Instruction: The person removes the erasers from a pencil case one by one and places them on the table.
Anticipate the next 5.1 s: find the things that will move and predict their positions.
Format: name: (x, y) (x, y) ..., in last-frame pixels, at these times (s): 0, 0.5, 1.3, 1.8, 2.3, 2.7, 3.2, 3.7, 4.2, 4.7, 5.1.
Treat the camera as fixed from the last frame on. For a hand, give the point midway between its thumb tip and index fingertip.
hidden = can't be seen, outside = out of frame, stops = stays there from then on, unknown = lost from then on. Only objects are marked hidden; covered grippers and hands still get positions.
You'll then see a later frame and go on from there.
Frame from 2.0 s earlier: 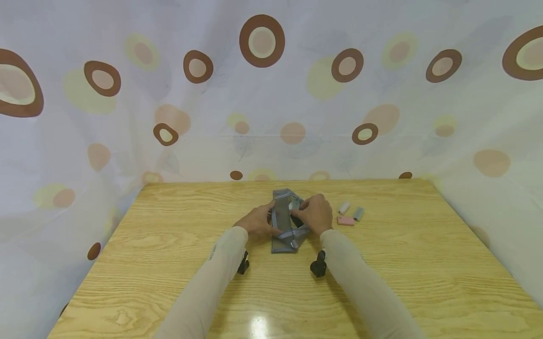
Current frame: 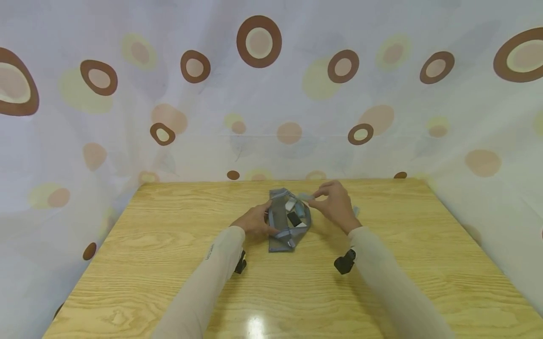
gray-green eraser: (305, 198) (319, 202) (328, 221) (331, 225) stops
right hand: (315, 199) (328, 203) (338, 219) (340, 224) (341, 229) (341, 231) (342, 232) (341, 233) (341, 232) (340, 231) (332, 214)

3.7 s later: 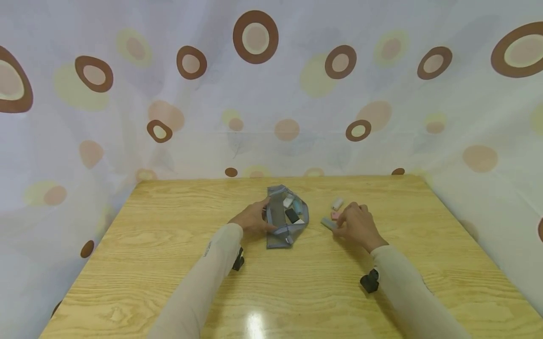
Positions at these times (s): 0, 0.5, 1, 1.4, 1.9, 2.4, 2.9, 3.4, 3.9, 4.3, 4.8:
black eraser: (292, 216) (292, 216) (292, 216) (292, 216) (292, 216) (290, 214) (291, 213) (291, 214) (292, 214) (294, 211) (303, 206)
right hand: (339, 229) (339, 229) (338, 227) (329, 211) (308, 204) (300, 215) (300, 218) (299, 219) (301, 219) (304, 213) (313, 208)

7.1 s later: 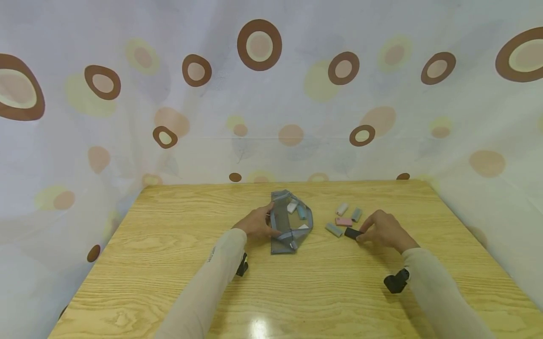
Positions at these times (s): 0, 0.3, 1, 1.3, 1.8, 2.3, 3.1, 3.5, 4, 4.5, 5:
right hand: (361, 235) (362, 236) (362, 236) (362, 237) (362, 236) (362, 236) (361, 235) (350, 215) (321, 210) (308, 218) (308, 227)

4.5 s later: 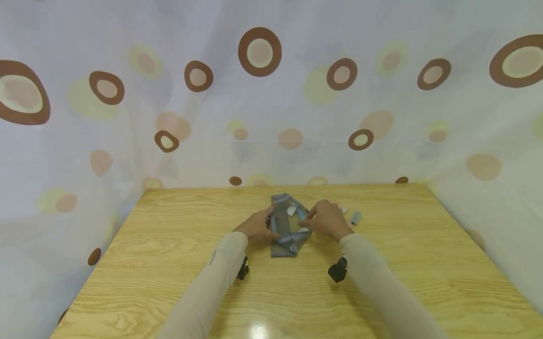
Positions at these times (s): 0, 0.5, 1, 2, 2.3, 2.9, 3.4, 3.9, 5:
white eraser: (303, 230) hidden hidden hidden (299, 230) (300, 229) (299, 229) (299, 229) (303, 215)
right hand: (308, 221) (308, 230) (308, 232) (308, 231) (308, 230) (308, 230) (308, 230) (308, 230) (310, 220)

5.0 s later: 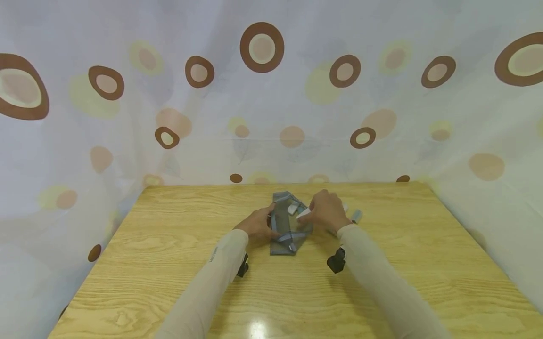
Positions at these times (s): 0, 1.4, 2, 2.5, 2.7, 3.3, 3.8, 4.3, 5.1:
white eraser: (304, 214) (327, 214) (327, 215) (327, 216) (327, 216) (327, 216) hidden hidden hidden
right hand: (311, 218) (332, 215) (331, 216) (331, 219) (331, 219) (332, 220) (320, 209) (309, 214) (308, 219)

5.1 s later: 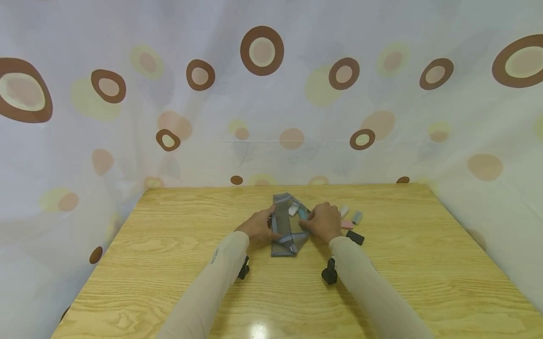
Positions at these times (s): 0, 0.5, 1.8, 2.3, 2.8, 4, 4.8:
blue eraser: (303, 215) (303, 214) (324, 215) (328, 227) (330, 235) stops
right hand: (308, 220) (310, 220) (333, 219) (336, 235) (339, 241) (339, 245) (342, 245)

